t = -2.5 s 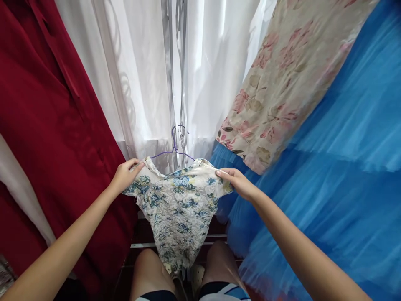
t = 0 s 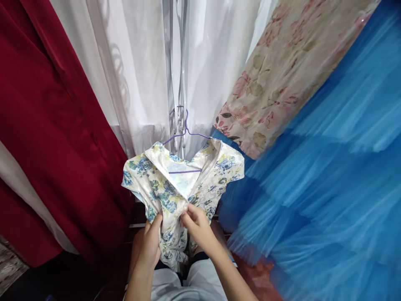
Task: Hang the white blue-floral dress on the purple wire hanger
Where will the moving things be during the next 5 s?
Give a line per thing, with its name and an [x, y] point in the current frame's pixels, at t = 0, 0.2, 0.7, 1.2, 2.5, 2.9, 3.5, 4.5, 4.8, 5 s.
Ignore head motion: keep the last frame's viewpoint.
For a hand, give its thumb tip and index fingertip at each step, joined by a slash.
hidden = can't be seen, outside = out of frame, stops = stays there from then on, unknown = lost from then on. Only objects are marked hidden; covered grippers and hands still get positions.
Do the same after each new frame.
white blue-floral dress: [178, 201] [182, 201] [183, 189] [191, 193] [204, 210] [193, 248] [210, 226] [178, 198] stops
right hand: [183, 211]/[186, 222] [194, 215]/[196, 229] [203, 167]/[200, 171] [197, 151]/[195, 158] [219, 191]/[218, 198] [204, 234]/[186, 220] [228, 192]/[223, 178] [206, 172]/[200, 171] stops

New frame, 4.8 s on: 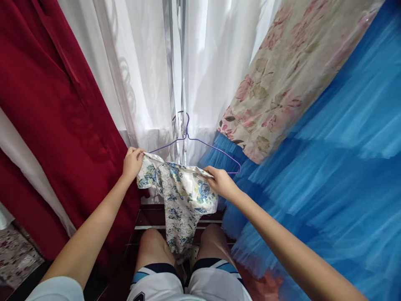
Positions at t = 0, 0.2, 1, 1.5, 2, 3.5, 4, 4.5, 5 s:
white blue-floral dress: [180, 199] [179, 199] [186, 197] [192, 197] [184, 193] hidden [171, 204] [171, 203] [174, 193]
purple wire hanger: [188, 150] [188, 150] [188, 150] [188, 150] [188, 150] hidden [172, 141] stops
left hand: [143, 155]/[146, 152] [143, 151]/[145, 148] [155, 151]/[155, 154] [149, 157]/[151, 155] [129, 158]/[129, 156] unknown
right hand: [208, 178]/[202, 175] [206, 178]/[201, 176] [221, 161]/[226, 154] unknown

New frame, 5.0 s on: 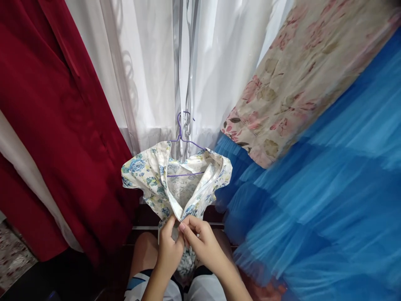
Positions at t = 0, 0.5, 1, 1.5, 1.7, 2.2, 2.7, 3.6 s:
white blue-floral dress: [177, 196] [174, 196] [174, 200] [181, 201] [175, 196] [192, 198] [197, 203] [199, 200]
left hand: [184, 225]/[185, 217] [183, 228]/[185, 230] [184, 220]/[185, 219] [177, 145]/[178, 151] [134, 135]/[137, 139] [181, 194]/[176, 199] [216, 232]/[221, 233] [181, 209]/[177, 208]
right hand: [181, 224]/[184, 238] [187, 199]/[185, 207] [182, 146]/[181, 153] [181, 159]/[183, 166] [181, 174]/[183, 180] [196, 209]/[199, 214] unknown

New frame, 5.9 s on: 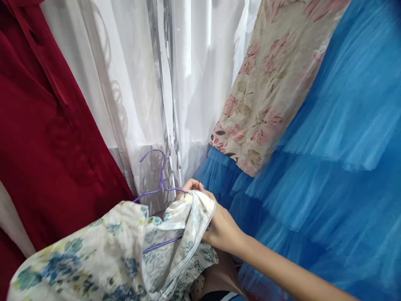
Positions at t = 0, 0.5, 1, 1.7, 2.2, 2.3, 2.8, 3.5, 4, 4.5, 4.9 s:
white blue-floral dress: [125, 255] [182, 216] [179, 225] [180, 228] [180, 217] [179, 215] [183, 228] [196, 210] [202, 221] [204, 278] [209, 298]
purple wire hanger: [162, 192] [187, 148] [177, 168] stops
right hand: [195, 233]/[194, 192] [219, 181]/[216, 161] [211, 234]/[209, 215] [189, 259]/[194, 274] [188, 191]/[189, 199] [186, 172]/[187, 178] [183, 178]/[189, 185] [209, 206]/[212, 215] [209, 234]/[217, 241] unknown

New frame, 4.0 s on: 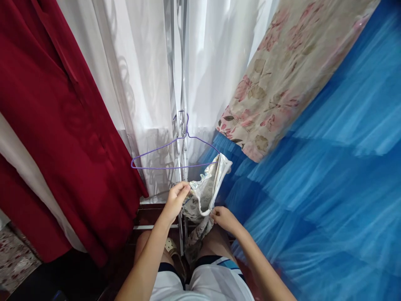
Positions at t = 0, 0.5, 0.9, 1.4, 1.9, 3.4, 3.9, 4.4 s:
white blue-floral dress: [204, 199] [203, 239] [206, 255] [182, 211] [181, 199] hidden hidden [188, 200]
left hand: [190, 188]/[192, 194] [199, 210]/[201, 192] [188, 251]/[187, 251] [148, 193]/[152, 191] [156, 161]/[155, 158] unknown

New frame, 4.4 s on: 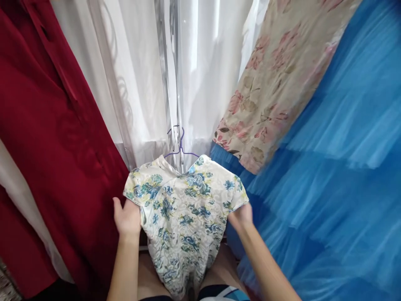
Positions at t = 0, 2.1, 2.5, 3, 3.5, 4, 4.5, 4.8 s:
white blue-floral dress: [185, 217] [176, 219] [174, 216] [172, 218] [171, 208] [169, 216] [168, 204] [188, 218]
left hand: [127, 193]/[141, 180] [171, 239]/[168, 225] [184, 238]/[180, 223] [167, 245]/[156, 235] [181, 259]/[188, 260] [167, 177]/[172, 169] [110, 169]/[122, 173] [165, 197]/[165, 201]
right hand: [234, 184]/[222, 175] [186, 237]/[185, 241] [192, 237]/[191, 243] [188, 246]/[193, 259] [176, 173]/[180, 183] [174, 172]/[179, 179] [177, 194]/[182, 202] [195, 198]/[199, 207]

